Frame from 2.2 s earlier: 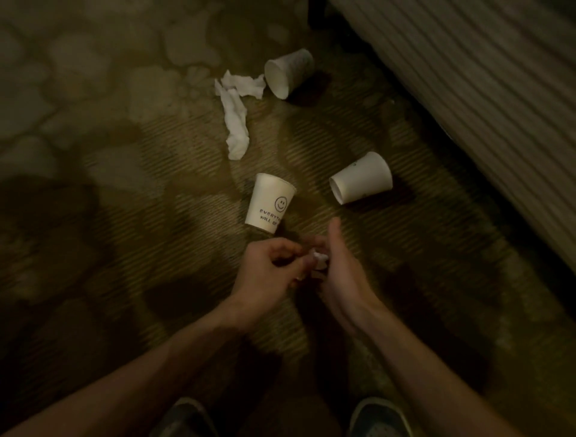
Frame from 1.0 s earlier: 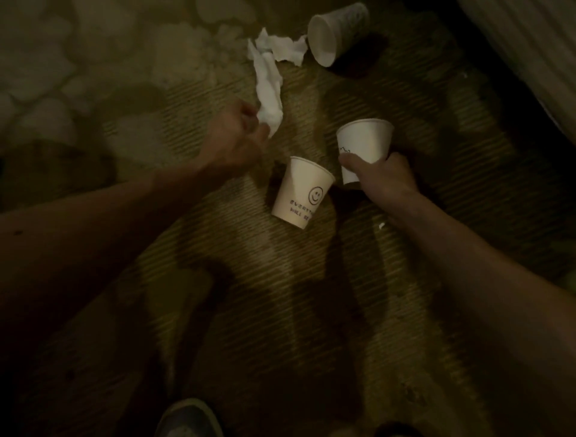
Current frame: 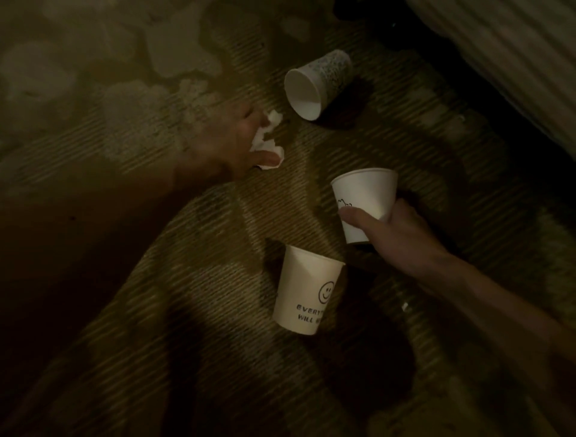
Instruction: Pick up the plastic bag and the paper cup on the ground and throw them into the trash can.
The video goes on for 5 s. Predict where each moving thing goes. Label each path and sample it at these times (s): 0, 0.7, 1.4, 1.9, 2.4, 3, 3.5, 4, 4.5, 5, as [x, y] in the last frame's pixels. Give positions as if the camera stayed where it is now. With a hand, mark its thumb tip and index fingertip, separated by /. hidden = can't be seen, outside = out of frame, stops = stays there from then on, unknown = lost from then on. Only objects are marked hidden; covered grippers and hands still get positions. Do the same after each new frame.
white paper cup with cat drawing: [364, 204] [373, 296] [428, 341] hidden hidden hidden hidden hidden hidden hidden
white paper cup with smiley face: [306, 289] [306, 289] [313, 318] hidden hidden hidden hidden hidden hidden hidden
crumpled white tissue: [265, 141] [243, 294] [267, 426] hidden hidden hidden hidden hidden hidden hidden
left hand: [279, 154]/[263, 116] [245, 272]/[254, 262] [384, 325]/[337, 294] unknown
right hand: [341, 208]/[368, 201] [353, 290]/[341, 287] [406, 358]/[370, 299] unknown

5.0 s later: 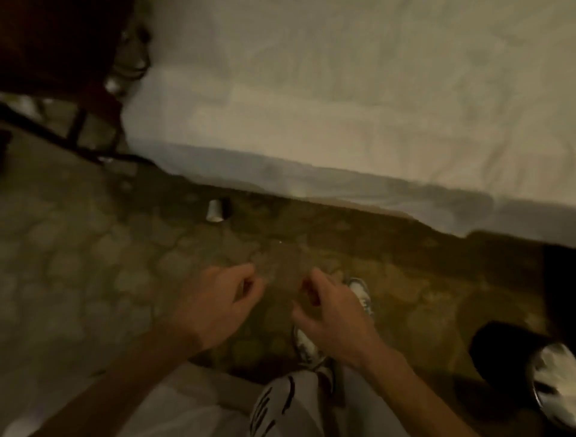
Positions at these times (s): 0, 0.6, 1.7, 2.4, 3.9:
paper cup with dense doodle print: [215, 211] [215, 211] [202, 217] outside hidden
left hand: [264, 279]/[253, 298] [179, 240]/[180, 240] [197, 217]/[195, 220] unknown
right hand: [287, 304]/[298, 298] [202, 224]/[202, 220] [206, 217]/[200, 212] outside unknown

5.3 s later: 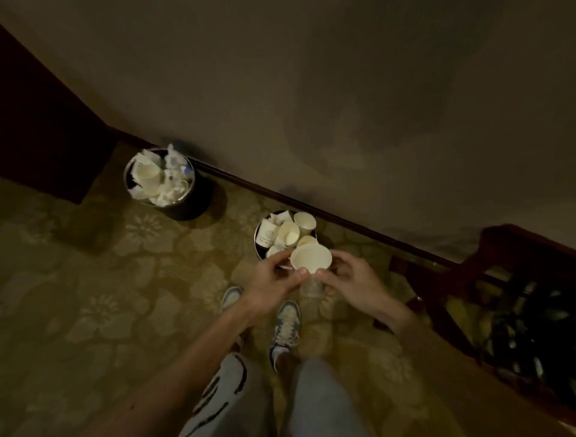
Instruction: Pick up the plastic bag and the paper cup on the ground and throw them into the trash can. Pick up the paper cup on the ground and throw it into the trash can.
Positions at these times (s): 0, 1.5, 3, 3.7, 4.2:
paper cup with dense doodle print: [311, 264] [287, 230] hidden hidden hidden
left hand: [306, 273]/[297, 250] [282, 228]/[272, 236] unknown
right hand: [314, 272]/[322, 248] [301, 240]/[307, 235] unknown

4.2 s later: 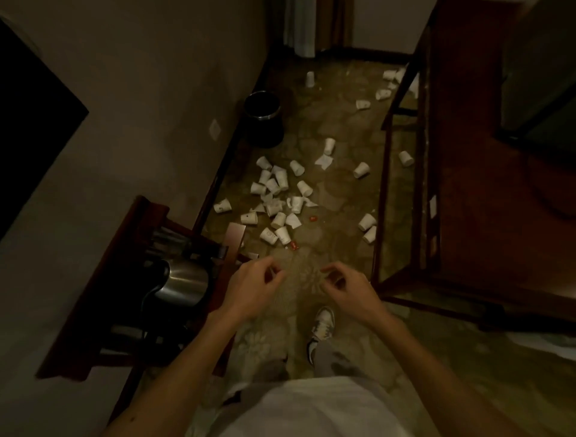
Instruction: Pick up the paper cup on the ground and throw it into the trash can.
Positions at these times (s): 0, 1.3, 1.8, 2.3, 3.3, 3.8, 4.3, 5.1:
paper cup with dense doodle print: hidden hidden [364, 259] [338, 259] [333, 227] [323, 225] [315, 237] [313, 237]
white paper cup with smiley face: [366, 223] [366, 223] [366, 223] [366, 223] [366, 223] [366, 223] [362, 219] [321, 229]

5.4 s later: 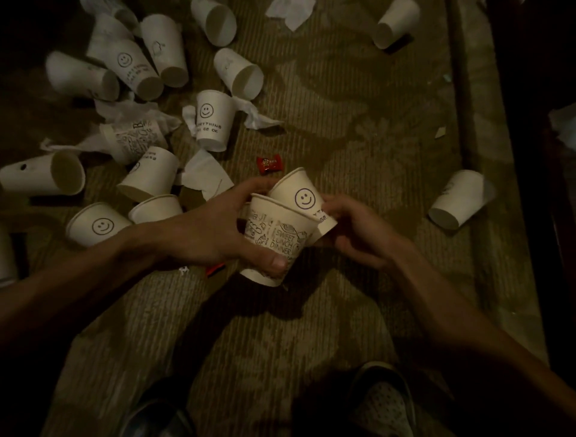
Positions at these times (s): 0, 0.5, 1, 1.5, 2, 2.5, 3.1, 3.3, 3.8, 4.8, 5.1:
paper cup with dense doodle print: [275, 239] [281, 223] [276, 223] [223, 233] [191, 240] [195, 169] hidden hidden hidden hidden hidden
white paper cup with smiley face: [303, 204] [300, 201] [301, 208] [270, 239] [232, 267] [234, 198] hidden hidden hidden hidden hidden
white paper cup with cartoon figure: [460, 199] [462, 192] [429, 185] [290, 189] [262, 211] [274, 151] hidden hidden hidden hidden hidden
left hand: [284, 269]/[291, 191] [298, 235]/[292, 199] [292, 237]/[292, 206] [230, 250]/[251, 233] [195, 260]/[225, 235] [218, 167]/[225, 159] unknown
right hand: [320, 207]/[298, 201] [422, 177]/[468, 181] [403, 192]/[440, 190] [304, 202]/[270, 200] [261, 240]/[234, 232] [262, 181]/[247, 174] unknown

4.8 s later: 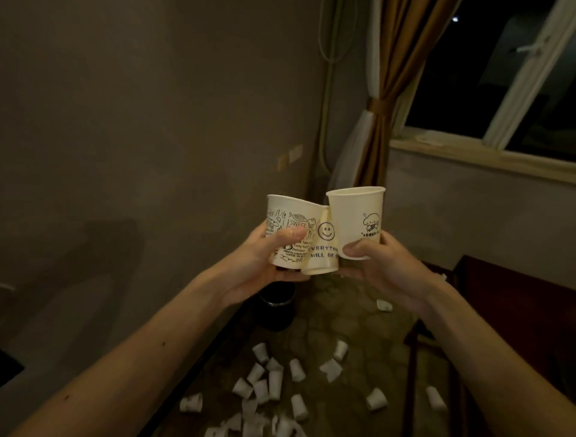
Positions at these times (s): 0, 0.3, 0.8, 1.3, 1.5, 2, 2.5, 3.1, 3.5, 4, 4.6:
paper cup with dense doodle print: [292, 232] [322, 243] [346, 250] [338, 246] [329, 242] [311, 259] [309, 269] [286, 290] [276, 297] [272, 301] [272, 301]
white paper cup with smiley face: [321, 241] [356, 241] [378, 237] [360, 227] [349, 221] [321, 230] [313, 241] [300, 264] [294, 280] hidden hidden
white paper cup with cartoon figure: [356, 223] [382, 241] [372, 246] [363, 242] [355, 235] [319, 242] [316, 246] [305, 263] [294, 278] [278, 294] [278, 294]
left hand: [305, 233]/[311, 221] [344, 238]/[342, 228] [379, 228]/[364, 228] [358, 220]/[350, 224] [345, 215]/[338, 220] [320, 227]/[312, 238] [306, 243]/[307, 249] [288, 270]/[291, 277] [289, 276]/[287, 282] [281, 290]/[283, 291] [320, 339]/[320, 342]
right hand: [341, 252]/[332, 227] [371, 247]/[368, 242] [384, 241]/[379, 237] [363, 234]/[363, 230] [354, 227]/[353, 224] [328, 230]/[321, 227] [321, 238]/[317, 243] [305, 260]/[304, 265] [295, 277]/[295, 278] [283, 281]/[293, 289] [323, 325]/[326, 324]

